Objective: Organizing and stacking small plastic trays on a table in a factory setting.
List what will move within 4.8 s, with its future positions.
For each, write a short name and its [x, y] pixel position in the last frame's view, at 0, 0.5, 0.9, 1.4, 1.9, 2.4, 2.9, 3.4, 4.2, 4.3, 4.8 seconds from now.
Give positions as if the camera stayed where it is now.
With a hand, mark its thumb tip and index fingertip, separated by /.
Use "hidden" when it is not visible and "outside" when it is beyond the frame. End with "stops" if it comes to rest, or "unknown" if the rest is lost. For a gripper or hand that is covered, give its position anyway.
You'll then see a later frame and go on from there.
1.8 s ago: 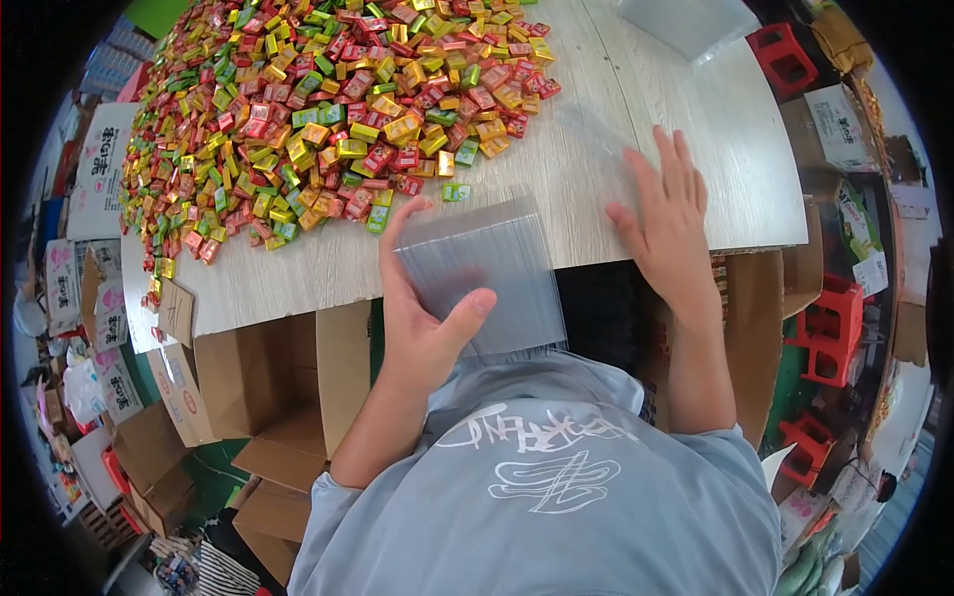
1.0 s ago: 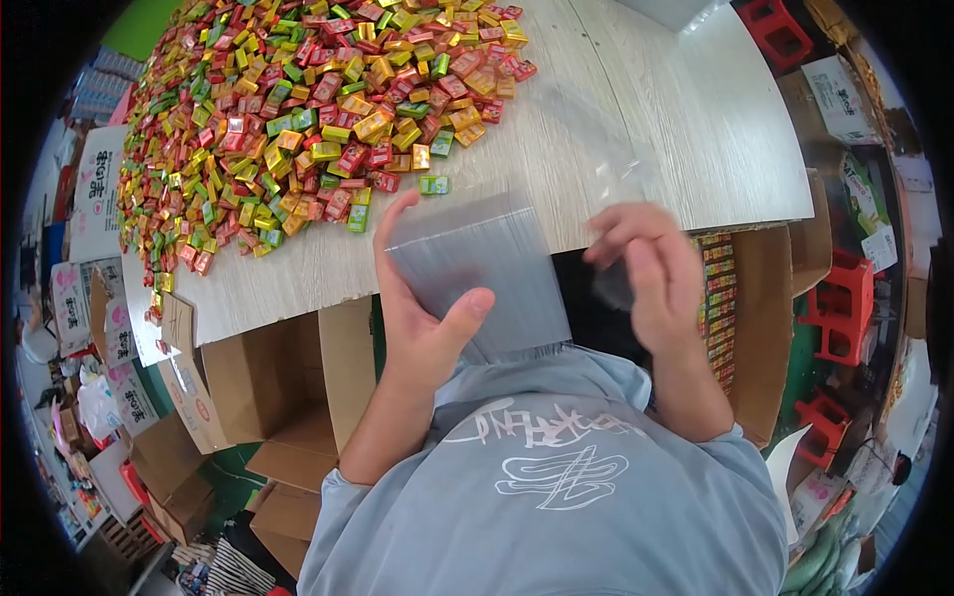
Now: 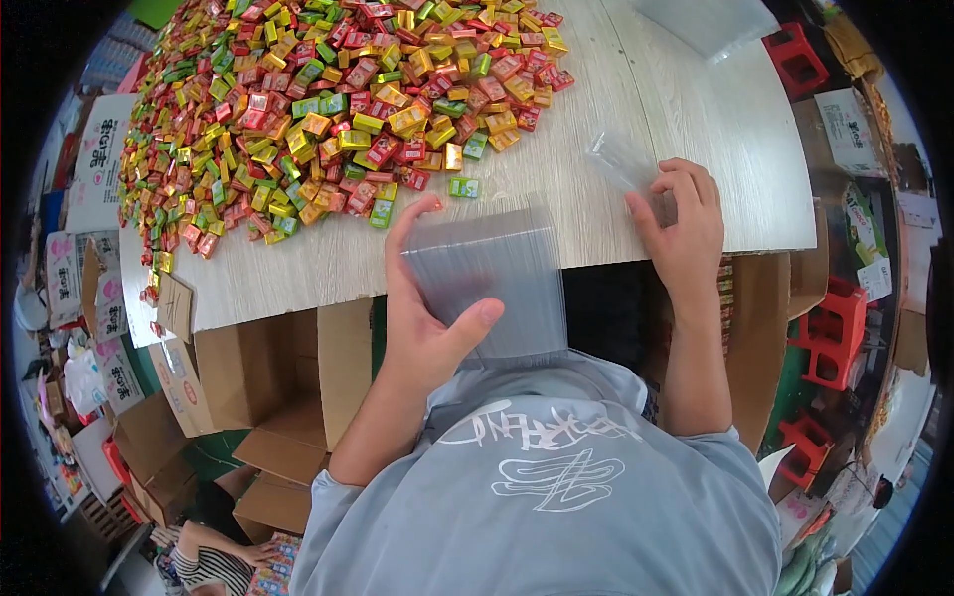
thick stack of clear plastic trays: [490, 283] [495, 279] [507, 257] [563, 221] [562, 205] [557, 204] [554, 197] [566, 227] [540, 233] [542, 235] [596, 243]
small stack of clear plastic trays: [629, 176] [622, 167] [606, 165] [695, 187] [714, 180] [700, 177] [695, 174] [700, 173] [676, 166] [673, 165] [690, 171]
left hand: [504, 304]/[426, 197] [510, 292]/[423, 192] [515, 240]/[441, 158] [563, 177]/[516, 133] [551, 152]/[518, 117] [528, 159]/[494, 114] [525, 161]/[483, 111] [535, 194]/[496, 125] [507, 203]/[464, 142] [510, 206]/[466, 144] [573, 212]/[528, 135]
right hand: [635, 195]/[660, 188] [633, 196]/[630, 162] [619, 214]/[611, 163] [686, 220]/[698, 180] [701, 207]/[718, 186] [683, 216]/[701, 192] [693, 212]/[700, 190] [638, 270]/[619, 228] [693, 193]/[691, 173] [684, 195]/[682, 176] [646, 277]/[638, 246]

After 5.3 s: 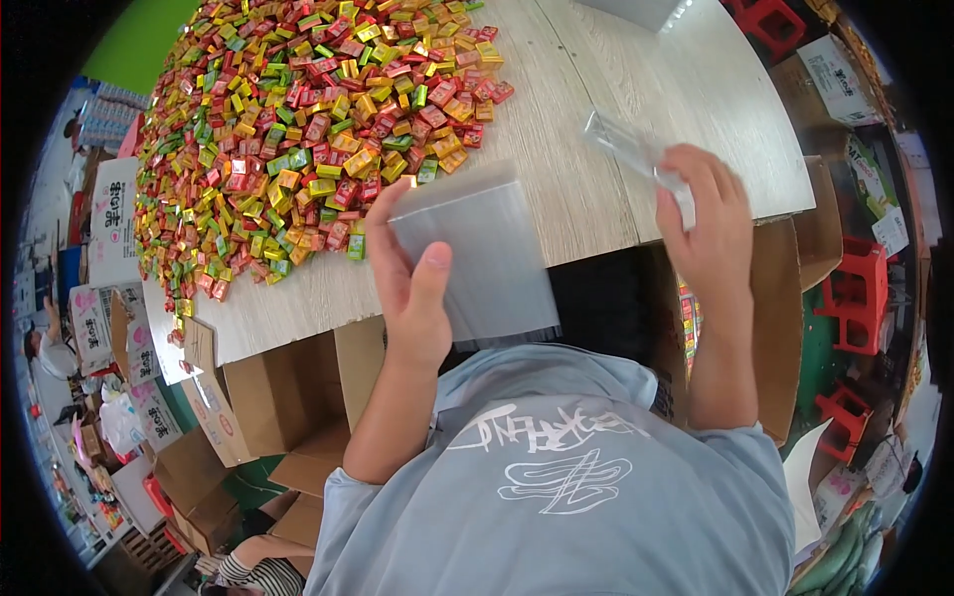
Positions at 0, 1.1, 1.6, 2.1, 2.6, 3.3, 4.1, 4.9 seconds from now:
thick stack of clear plastic trays: [479, 255] [509, 258] [521, 252] [519, 266] [550, 269] [579, 274] [483, 275] [583, 271]
small stack of clear plastic trays: [632, 150] [627, 157] [639, 164] [639, 164] [639, 164] [639, 164] [621, 156] [643, 168]
left hand: [446, 245]/[409, 184] [480, 232]/[446, 171] [490, 226]/[452, 163] [494, 243]/[446, 172] [527, 247]/[476, 173] [570, 259]/[509, 179] [450, 255]/[416, 194] [567, 247]/[527, 174]
right hand: [673, 189]/[672, 175] [654, 187]/[651, 167] [582, 265]/[578, 246] [588, 270]/[577, 265] [629, 265]/[605, 272] [651, 255]/[630, 269] [629, 196]/[632, 161] [651, 265]/[634, 259]

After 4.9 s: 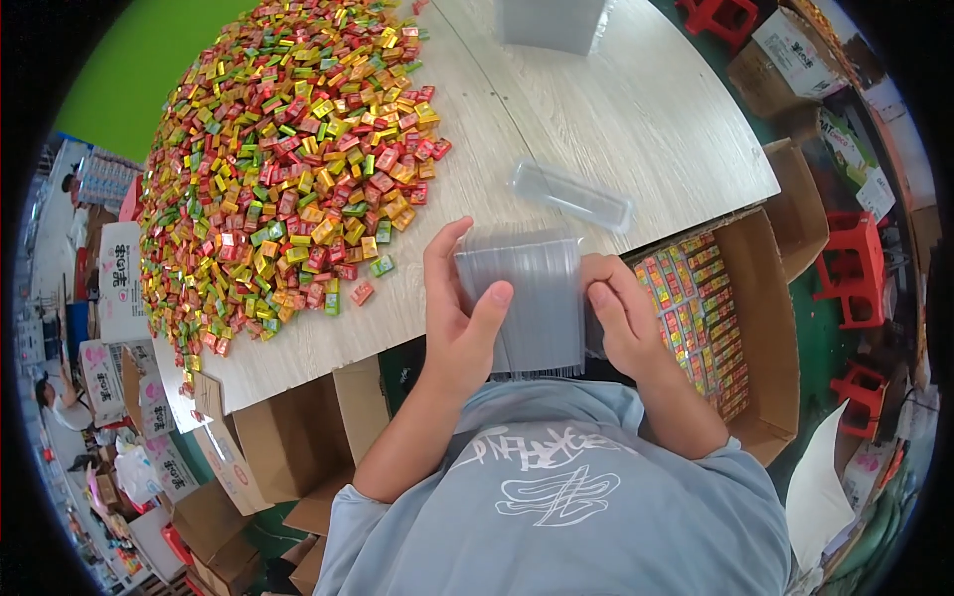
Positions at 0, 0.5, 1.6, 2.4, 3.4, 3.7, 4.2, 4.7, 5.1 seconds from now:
thick stack of clear plastic trays: [526, 302] [426, 322] [545, 291] [419, 328] [541, 303] [461, 318] [402, 339] [479, 278] [480, 281]
small stack of clear plastic trays: [572, 195] [546, 184] [573, 194] [555, 184] [572, 193] [572, 193] [556, 185] [572, 195] [572, 195]
left hand: [503, 283]/[464, 222] [389, 314]/[356, 263] [528, 270]/[489, 205] [384, 319]/[352, 266] [522, 283]/[486, 216] [434, 302]/[397, 243] [371, 322]/[333, 274] [461, 252]/[424, 204] [464, 262]/[428, 210]
right hand: [594, 286]/[577, 283] [572, 207]/[563, 180] [605, 296]/[593, 285] [577, 214]/[569, 182] [602, 318]/[588, 310] [608, 257]/[601, 251] [589, 206]/[578, 180] outside outside

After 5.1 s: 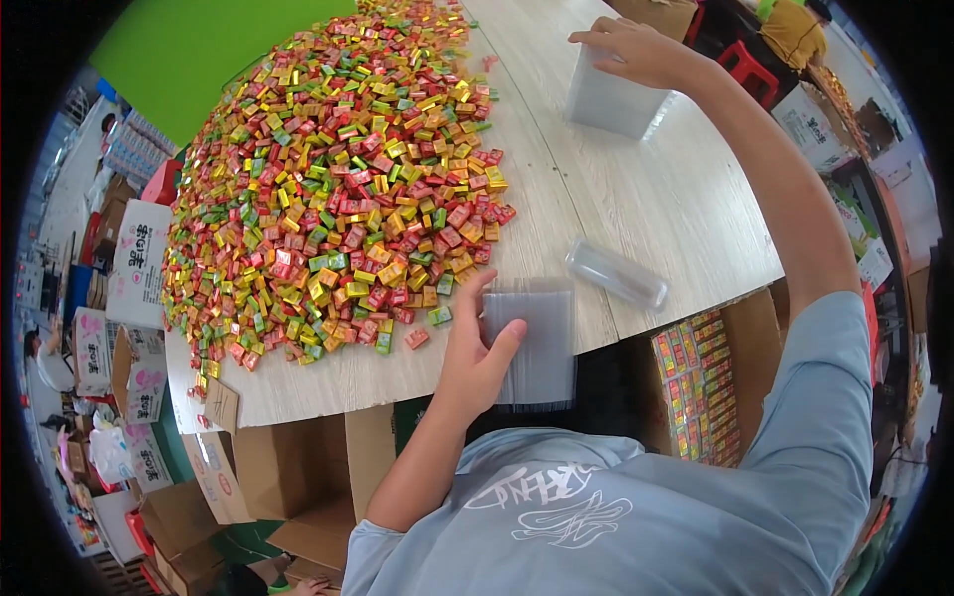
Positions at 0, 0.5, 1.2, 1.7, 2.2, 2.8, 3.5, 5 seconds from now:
thick stack of clear plastic trays: [532, 343] [533, 346] [524, 345] [523, 346] [509, 338] stops
small stack of clear plastic trays: [617, 274] [617, 274] [617, 274] [617, 274] [615, 259] [691, 185] [704, 184] [704, 184]
left hand: [521, 324]/[492, 271] [522, 327]/[493, 271] [505, 321]/[482, 269] [505, 317]/[483, 266] [481, 309]/[471, 263] stops
right hand: [598, 66]/[579, 37] [606, 66]/[598, 36] [559, 363]/[563, 332] [564, 358]/[560, 335] [587, 316]/[588, 291] [660, 211]/[672, 199] [537, 368]/[544, 320] [548, 366]/[549, 325]

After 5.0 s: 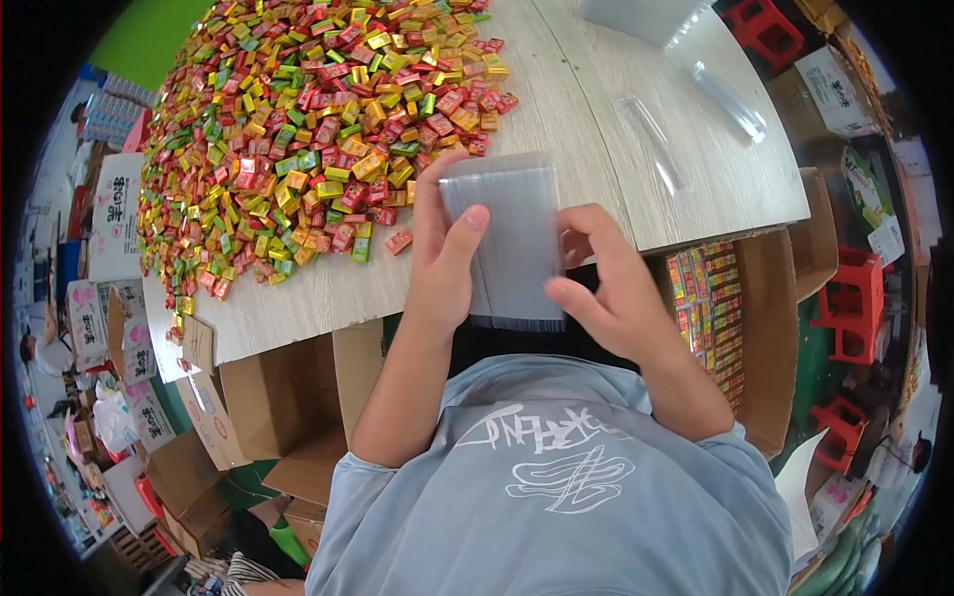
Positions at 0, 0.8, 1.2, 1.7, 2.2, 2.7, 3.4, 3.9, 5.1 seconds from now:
small stack of clear plastic trays: [650, 145] [654, 133] [649, 137] [673, 152] [667, 127] [649, 139] [660, 146] [660, 146] [631, 120]
right hand: [557, 273]/[557, 227] [676, 151]/[680, 132] [645, 179]/[653, 150] [559, 268]/[551, 234] [663, 161]/[670, 137] [644, 176]/[657, 146] [559, 258]/[547, 228] [614, 224]/[602, 209] [623, 167]/[638, 119]

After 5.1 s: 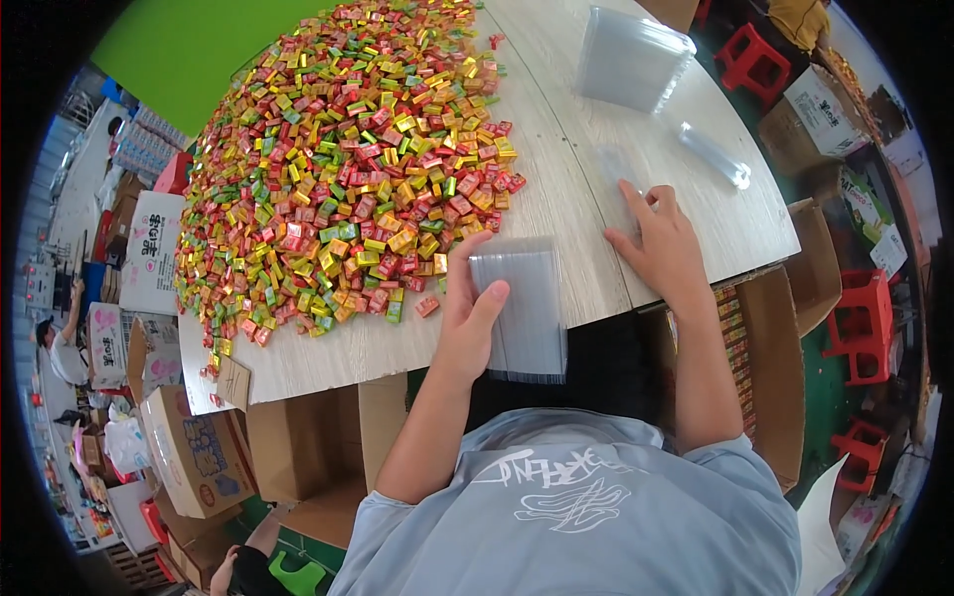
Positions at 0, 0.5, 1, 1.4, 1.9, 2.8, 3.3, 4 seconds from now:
small stack of clear plastic trays: [622, 188] [621, 186] [620, 191] [620, 191] [617, 183] [623, 195] [644, 237] [644, 237]
right hand: [618, 232]/[628, 186] [612, 226]/[623, 175] [553, 313]/[555, 283] [580, 289]/[576, 276] [610, 198]/[629, 179] [624, 236]/[633, 196] [552, 322]/[550, 286] [664, 239]/[661, 213]

